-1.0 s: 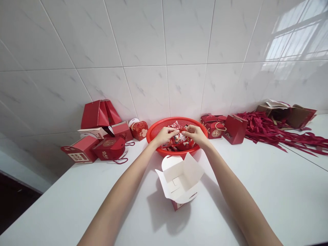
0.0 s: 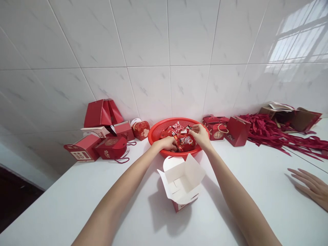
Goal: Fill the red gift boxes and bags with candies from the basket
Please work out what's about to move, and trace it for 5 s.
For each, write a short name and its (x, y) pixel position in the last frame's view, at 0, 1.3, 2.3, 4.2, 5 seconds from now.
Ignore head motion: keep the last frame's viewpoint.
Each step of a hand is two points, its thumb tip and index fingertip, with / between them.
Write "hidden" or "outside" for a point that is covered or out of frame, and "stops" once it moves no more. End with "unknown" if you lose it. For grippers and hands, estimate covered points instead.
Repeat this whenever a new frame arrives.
handful of red wrapped candies: (194, 128) (189, 129) (184, 132) (192, 123) (195, 129)
left hand: (174, 150)/(177, 151) (178, 136)/(178, 134) (178, 134)/(179, 128) unknown
right hand: (189, 130)/(192, 128) (189, 128)/(189, 127) (180, 134)/(185, 133) (191, 125)/(192, 127) (190, 128)/(193, 131)

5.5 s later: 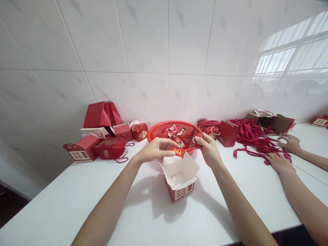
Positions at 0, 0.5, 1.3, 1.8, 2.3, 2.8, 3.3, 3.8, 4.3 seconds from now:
pink-red gift box with square label: (180, 180) (178, 181) (178, 183) (178, 182) (180, 183) (179, 184) (179, 187) (178, 184) (183, 179)
handful of red wrapped candies: (198, 140) (189, 158) (180, 173) (180, 184) (180, 184) (180, 184) hidden hidden hidden
red and gold wrapped candies: (178, 152) (173, 183) (173, 183) (173, 183) (173, 183) hidden hidden hidden hidden
left hand: (176, 155)/(179, 148) (166, 171)/(170, 163) (168, 174)/(169, 166) (170, 168)/(170, 168) (171, 167)/(174, 158) (175, 173)/(179, 158) (178, 177)/(179, 165) (177, 184)/(173, 177) (185, 181)/(182, 170)
right hand: (195, 137)/(196, 138) (185, 153)/(183, 153) (181, 161)/(179, 166) (190, 163)/(188, 155) (197, 184)/(188, 158) (193, 181)/(183, 162) (184, 171)/(180, 165) (186, 163)/(186, 167) (183, 193)/(185, 161)

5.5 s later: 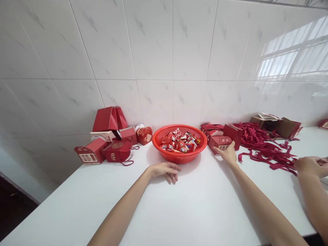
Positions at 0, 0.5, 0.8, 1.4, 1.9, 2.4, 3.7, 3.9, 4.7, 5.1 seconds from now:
dark red gift box with cord handles: (117, 152) (117, 152) (117, 152) (119, 148) (149, 149) (188, 179) (188, 186) (189, 183) (191, 179) (191, 177)
left hand: (179, 173)/(180, 172) (178, 173)/(180, 172) (169, 178)/(168, 181) (130, 157)/(131, 156) (139, 134)/(141, 135) (191, 173)/(188, 160) (175, 190)/(186, 167) (179, 187)/(183, 164) (173, 143)/(173, 143) (177, 156)/(178, 151)
right hand: (213, 146)/(233, 140) (214, 147)/(233, 142) (218, 148)/(226, 140) (210, 151)/(213, 143) (205, 154)/(206, 145) (192, 167)/(194, 153) (202, 180)/(196, 170) (199, 174)/(193, 166) (200, 174)/(194, 154) (206, 156)/(204, 158)

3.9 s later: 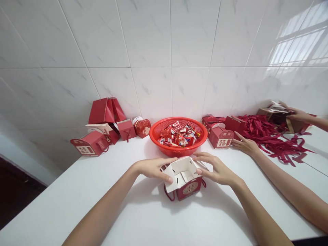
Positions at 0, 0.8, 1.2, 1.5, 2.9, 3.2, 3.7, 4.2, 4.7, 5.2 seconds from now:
dark red gift box with cord handles: (184, 179) (186, 174) stops
bunch of colorful red candy packets: hidden hidden hidden hidden hidden hidden (182, 129) (193, 136) (198, 136) (206, 137)
left hand: (173, 183)/(180, 159) (169, 137)/(169, 136) (174, 149)/(176, 145) (175, 140)/(178, 135) (180, 127)/(173, 134) (183, 135)/(175, 138) (184, 129)/(180, 131) (192, 134)/(189, 135) (190, 140)/(192, 137) (188, 136)/(188, 127)
right hand: (195, 170)/(190, 161) (197, 170)/(192, 149) (204, 151)/(202, 153) (206, 150)/(203, 153) (203, 151)/(201, 154) (204, 150)/(201, 155) (207, 147)/(203, 148) (199, 146)/(198, 141) (201, 140)/(199, 143) (210, 140)/(208, 146)

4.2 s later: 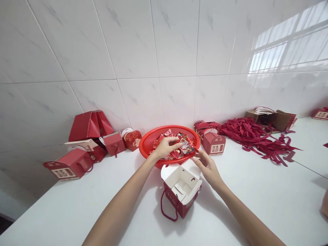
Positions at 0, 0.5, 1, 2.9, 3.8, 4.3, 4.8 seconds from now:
bunch of colorful red candy packets: (186, 146) (190, 146) (199, 147) (205, 150) (206, 151) (208, 153) (209, 154)
left hand: (184, 145)/(182, 146) (182, 151)/(185, 147) (180, 147)/(180, 137) (177, 137)/(177, 135) (177, 151)/(178, 141) (177, 151)/(181, 145) (177, 153)/(179, 147)
right hand: (193, 157)/(191, 151) (194, 151)/(192, 153) (203, 150)/(202, 156) (203, 153)/(206, 152) (203, 153)/(206, 152) (203, 155)/(207, 155) (204, 156)/(208, 156)

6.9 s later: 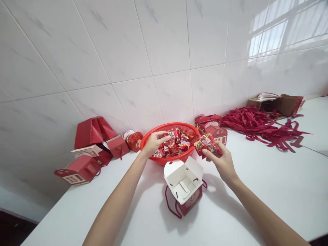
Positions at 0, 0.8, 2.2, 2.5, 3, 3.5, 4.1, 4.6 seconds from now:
dark red gift box with cord handles: (184, 187) (185, 190) (185, 190) (184, 191) (187, 193) (183, 194) (181, 197) (178, 207)
bunch of colorful red candy packets: (207, 145) (197, 151) (185, 188) hidden hidden hidden hidden hidden
red and gold candy packets: (163, 137) (183, 179) hidden hidden hidden hidden hidden hidden
left hand: (172, 137)/(172, 137) (169, 181)/(171, 174) (170, 196)/(169, 177) (177, 188)/(165, 170) (185, 192)/(181, 183) (171, 191)/(173, 179) (170, 192)/(169, 176) (161, 180)/(165, 164)
right hand: (203, 148)/(207, 146) (192, 159)/(195, 151) (197, 164)/(200, 165) (197, 178)/(194, 175) (183, 179)/(180, 167) (185, 170)/(185, 176) (199, 165)/(196, 157) (190, 173)/(190, 166)

